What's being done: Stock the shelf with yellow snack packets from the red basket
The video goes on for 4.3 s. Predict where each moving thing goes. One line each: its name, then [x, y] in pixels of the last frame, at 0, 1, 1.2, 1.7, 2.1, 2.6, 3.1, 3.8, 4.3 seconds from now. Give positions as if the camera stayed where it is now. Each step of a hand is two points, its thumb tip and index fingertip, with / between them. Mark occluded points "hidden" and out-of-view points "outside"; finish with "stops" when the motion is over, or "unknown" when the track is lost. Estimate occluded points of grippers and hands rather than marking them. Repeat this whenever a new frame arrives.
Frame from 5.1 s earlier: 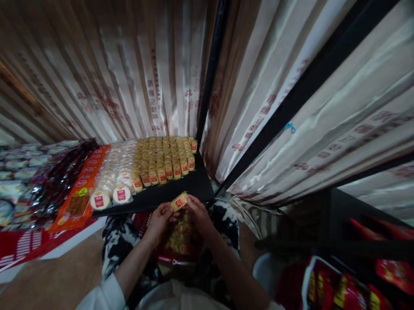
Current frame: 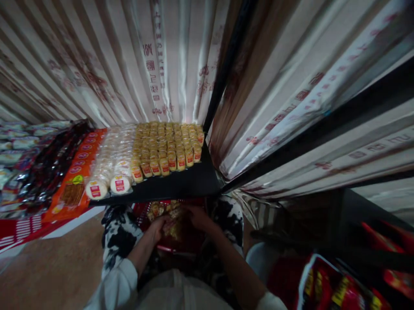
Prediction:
yellow snack packet with red label: hidden [185, 204] [188, 195] [208, 142] [208, 137] [204, 140] [203, 142] stops
left hand: [170, 219]/[170, 217] [183, 207]/[180, 207] [186, 194]/[186, 190] [207, 138]/[208, 131] [209, 135]/[211, 132] [204, 138]/[209, 136] [203, 139]/[207, 139] [204, 141]/[208, 137] [206, 174]/[213, 175]

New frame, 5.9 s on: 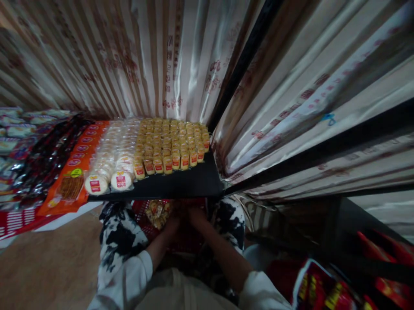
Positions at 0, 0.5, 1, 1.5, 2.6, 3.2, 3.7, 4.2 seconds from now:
yellow snack packet with red label: hidden [183, 213] [190, 198] [203, 178] [213, 141] [210, 147] stops
right hand: [189, 213]/[186, 214] [189, 206]/[186, 208] [195, 203]/[195, 195] [206, 180]/[206, 170] [214, 156]/[216, 144] [209, 160]/[208, 148] stops

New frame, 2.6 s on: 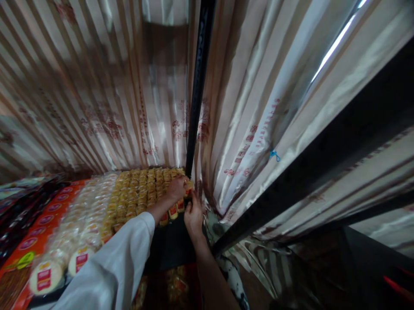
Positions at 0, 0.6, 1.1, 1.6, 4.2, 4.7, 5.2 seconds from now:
yellow snack packet with red label: [189, 186] [188, 192] stops
yellow snack packet with red label: hidden hidden hidden hidden hidden [155, 283] [171, 229]
left hand: [187, 185]/[190, 182] [185, 190]/[188, 190] [183, 188]/[186, 189] [184, 189]/[188, 190] [163, 288]/[167, 275] [157, 291]/[157, 285] [168, 227]/[168, 223]
right hand: [191, 204]/[192, 190] [189, 208]/[186, 194] [189, 207]/[186, 194] [190, 207]/[185, 195] [166, 278]/[166, 273] [163, 295]/[155, 282] [187, 218]/[188, 208]

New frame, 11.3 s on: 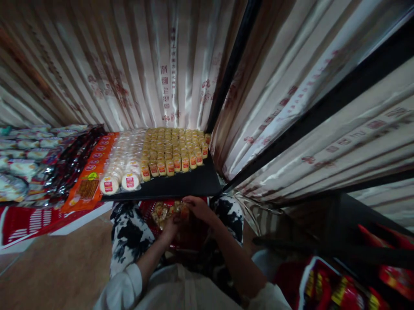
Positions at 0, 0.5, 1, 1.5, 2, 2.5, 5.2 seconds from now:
yellow snack packet with red label: [184, 211] [188, 190] [198, 173] [204, 147] [214, 138] [212, 139] hidden
right hand: [187, 205]/[181, 201] [191, 187]/[190, 184] [201, 175]/[200, 169] [207, 157]/[210, 150] [203, 156]/[206, 150] [204, 157]/[205, 151] unknown

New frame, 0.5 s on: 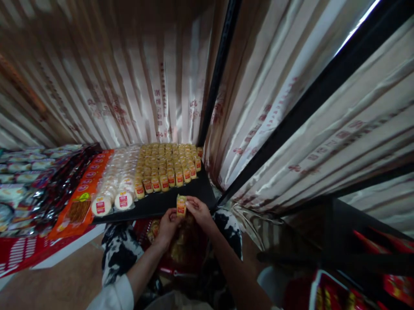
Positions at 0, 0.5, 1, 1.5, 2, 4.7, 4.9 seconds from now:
yellow snack packet with red label: [181, 206] [191, 187] [195, 161] [204, 151] [203, 152] hidden hidden
right hand: [184, 203]/[184, 199] [193, 189]/[192, 183] [199, 170]/[202, 163] [196, 169]/[198, 163] [196, 170]/[197, 164] unknown

